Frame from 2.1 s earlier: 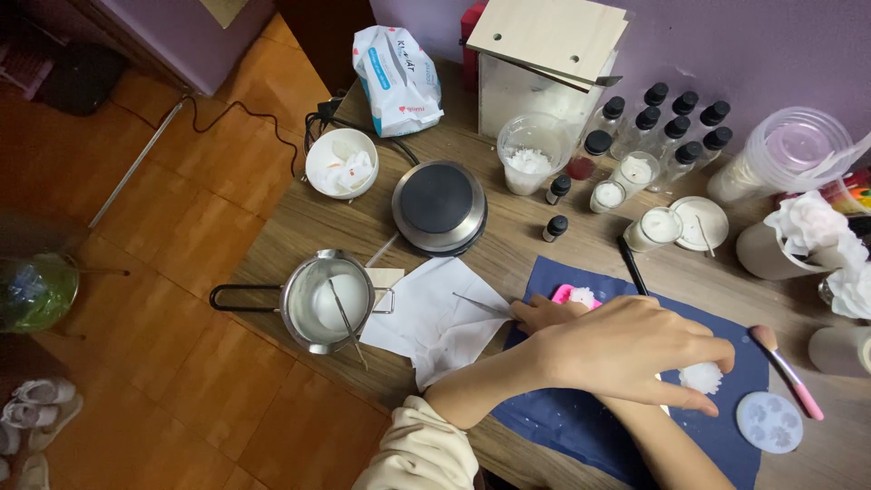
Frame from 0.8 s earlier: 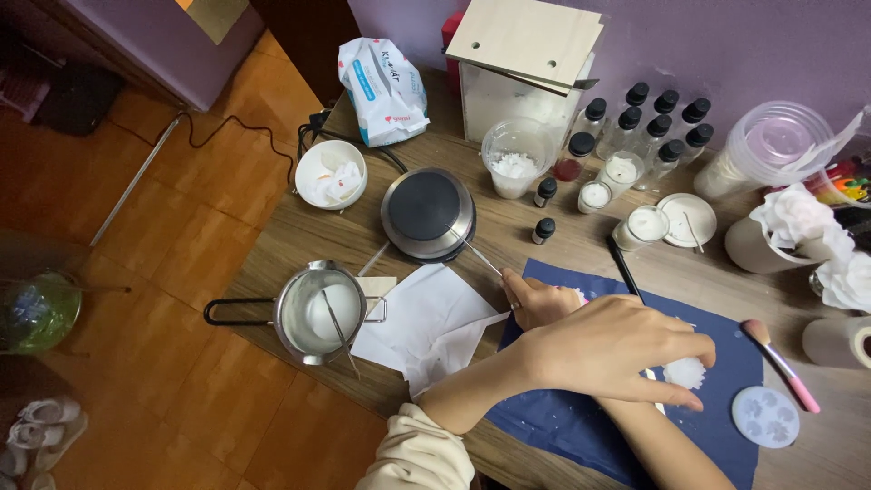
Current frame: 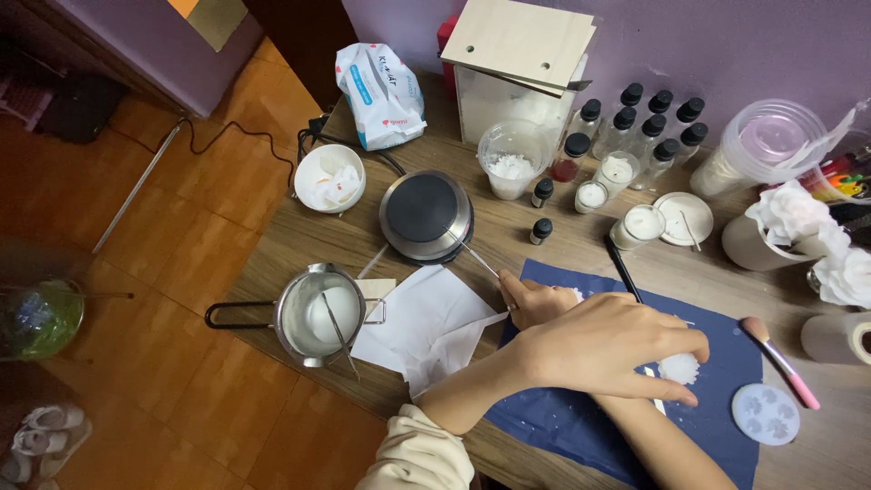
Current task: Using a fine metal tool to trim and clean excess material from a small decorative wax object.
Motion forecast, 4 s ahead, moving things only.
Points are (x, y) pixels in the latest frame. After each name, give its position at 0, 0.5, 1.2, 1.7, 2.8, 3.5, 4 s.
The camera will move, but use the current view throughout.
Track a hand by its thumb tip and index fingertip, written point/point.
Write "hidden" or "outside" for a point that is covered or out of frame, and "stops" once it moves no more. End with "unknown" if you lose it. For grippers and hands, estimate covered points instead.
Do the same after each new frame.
right hand: (509, 278)/(512, 288) (510, 280)/(511, 288) (512, 278)/(514, 293) (526, 290)/(513, 297) (513, 299)/(513, 300) stops

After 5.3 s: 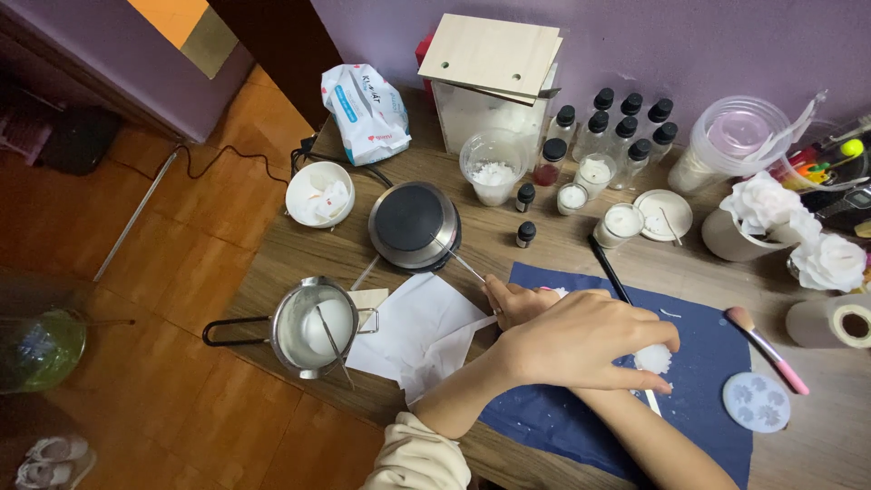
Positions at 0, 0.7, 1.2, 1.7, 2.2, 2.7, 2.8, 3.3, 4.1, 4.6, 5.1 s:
white wax flower: (653, 359) (677, 383) (695, 406) (694, 399) (689, 396) (685, 393) (684, 392) (681, 389) (682, 361) (643, 315) (654, 318)
thin metal carving tool: (479, 276) (482, 292) (483, 301) (483, 301) (481, 283) (479, 262) (480, 262) (480, 262) (526, 237) (766, 348) (732, 366)
left hand: (665, 388)/(664, 348) (691, 419)/(702, 371) (702, 439)/(710, 391) (703, 431)/(698, 385) (697, 429)/(697, 382) (695, 427)/(692, 380) (693, 426)/(693, 380) (690, 421)/(689, 378) (683, 383)/(720, 354) (662, 343)/(663, 305) (682, 339)/(680, 303)
right hand: (501, 303)/(500, 301) (567, 292)/(538, 267) (533, 314)/(506, 301) (536, 320)/(502, 300) (513, 308)/(491, 298) (495, 278)/(491, 268) (500, 279)/(493, 270) (498, 275)/(493, 269) (532, 258)/(531, 249) (784, 341)/(800, 353) (791, 373)/(763, 372)

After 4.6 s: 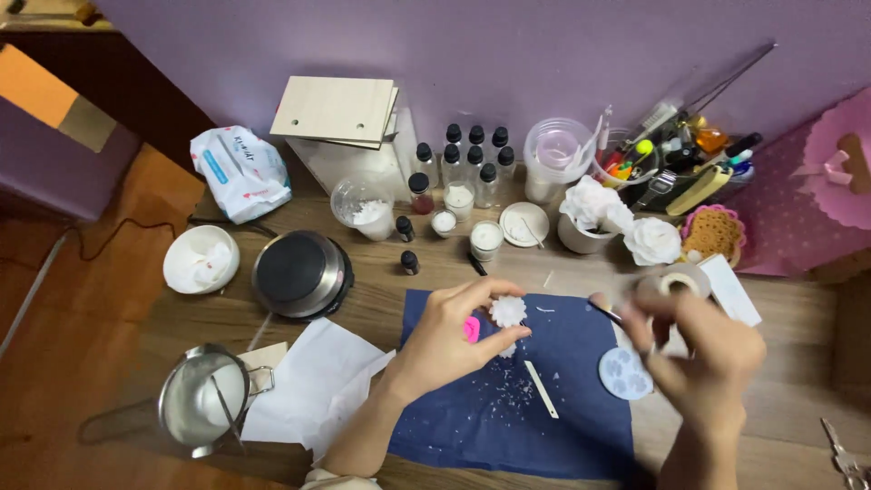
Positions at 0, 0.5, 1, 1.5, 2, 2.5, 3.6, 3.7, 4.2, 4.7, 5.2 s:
white wax flower: (508, 312) (505, 315) (507, 325) stops
thin metal carving tool: (612, 316) (572, 342) stops
right hand: (623, 307)/(637, 314) (616, 336)/(594, 341) (624, 354)/(600, 344) (624, 354)/(599, 344) (625, 355)/(599, 346) (615, 348)/(599, 344) (616, 345)/(596, 344) (616, 343)/(596, 343) stops

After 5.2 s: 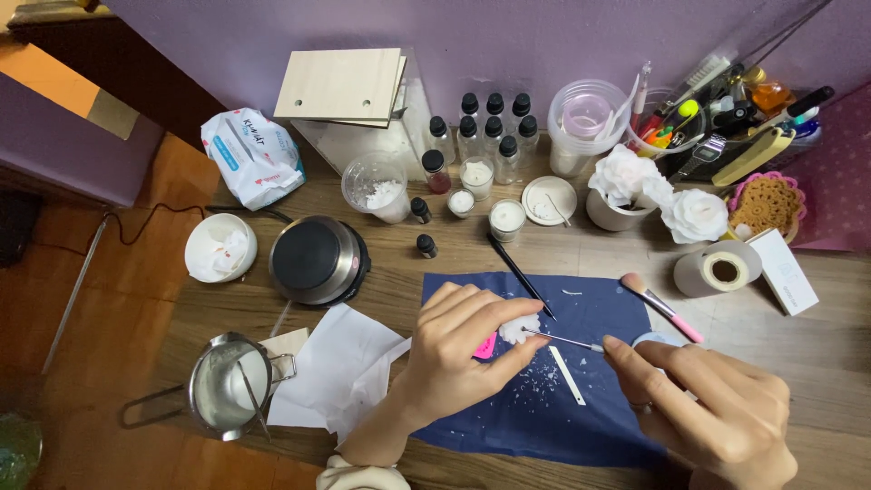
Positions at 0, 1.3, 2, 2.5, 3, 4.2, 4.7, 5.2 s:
white wax flower: (519, 328) (518, 322) hidden hidden hidden (579, 433) hidden hidden
thin metal carving tool: (588, 346) (583, 340) (578, 335) (577, 335) (578, 337) (517, 287) (389, 281) (379, 276)
left hand: (551, 333)/(536, 311) (543, 309)/(530, 300) (536, 304)/(530, 293) (536, 303)/(533, 289) (538, 303)/(535, 289) (596, 461)/(606, 411) (610, 479)/(612, 462) (601, 391)/(578, 354)
right hand: (628, 342)/(611, 345) (632, 354)/(606, 342) (611, 343)/(605, 338) (616, 347)/(607, 342) (612, 348)/(607, 343) (554, 332)/(523, 282) (420, 300)/(393, 282) (413, 297)/(390, 288)

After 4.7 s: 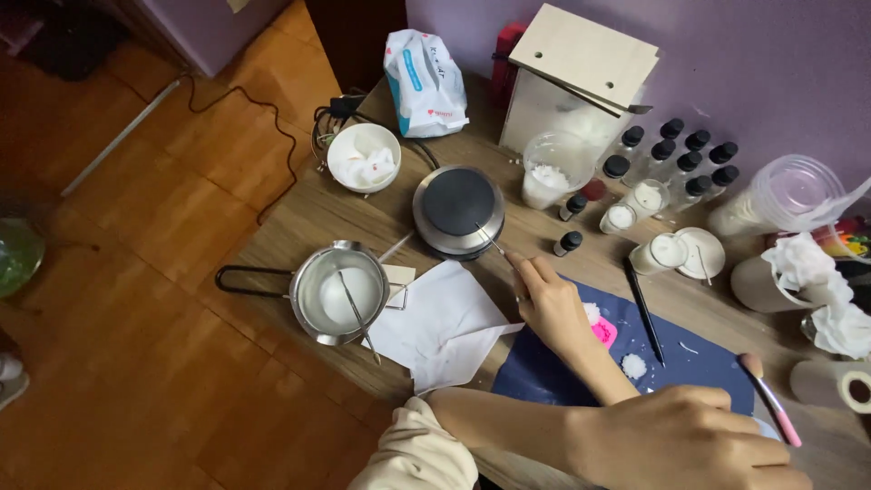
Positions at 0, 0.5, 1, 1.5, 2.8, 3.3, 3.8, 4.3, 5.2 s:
white wax flower: hidden hidden hidden hidden hidden hidden hidden (726, 363) (776, 351)
thin metal carving tool: (502, 252) (491, 245) (491, 251) (492, 251) (494, 251) (493, 252) (493, 251) (766, 262) (846, 426)
left hand: outside/(771, 484) (747, 416)/(733, 373) (737, 414)/(742, 340) (738, 414)/(725, 369) (733, 412)/(715, 370) (732, 413)/(715, 370) (732, 413)/(714, 372) (751, 387)/(740, 346) (805, 378)/(813, 337)
right hand: (526, 279)/(509, 254) (519, 275)/(500, 259) (519, 280)/(501, 260) (518, 281)/(502, 257) (523, 282)/(502, 258) (525, 283)/(504, 256) (522, 283)/(505, 255) (781, 286)/(780, 271) outside

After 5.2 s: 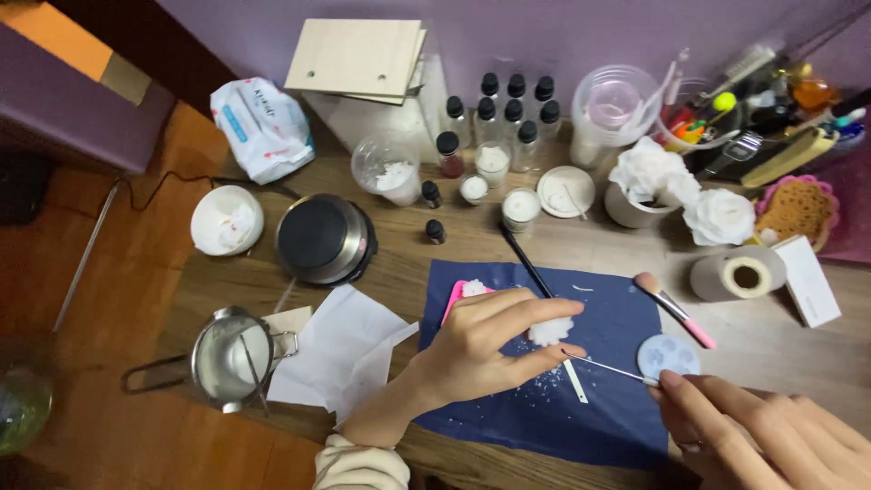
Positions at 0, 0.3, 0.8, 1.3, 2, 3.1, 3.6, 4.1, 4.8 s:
white wax flower: (550, 329) (539, 325) (536, 330) (537, 330) (536, 325) (535, 323) (532, 314) (527, 304) hidden
thin metal carving tool: (637, 377) (621, 369) (614, 361) (612, 355) (611, 351) (605, 345) (596, 334) (587, 326) (578, 322)
left hand: (578, 349)/(575, 309) (568, 341)/(562, 303) (565, 345)/(558, 308) (568, 339)/(559, 308) (567, 336)/(558, 305) (563, 330)/(558, 300) (556, 316)/(550, 290) (549, 304)/(543, 278) (537, 295)/(539, 273)
right hand: (673, 404)/(667, 368) (646, 373)/(652, 361) (639, 365)/(641, 356) (636, 365)/(638, 353) (637, 351)/(640, 348) (626, 347)/(631, 347) (617, 343)/(623, 335) (602, 335)/(614, 324) (588, 333)/(607, 327)

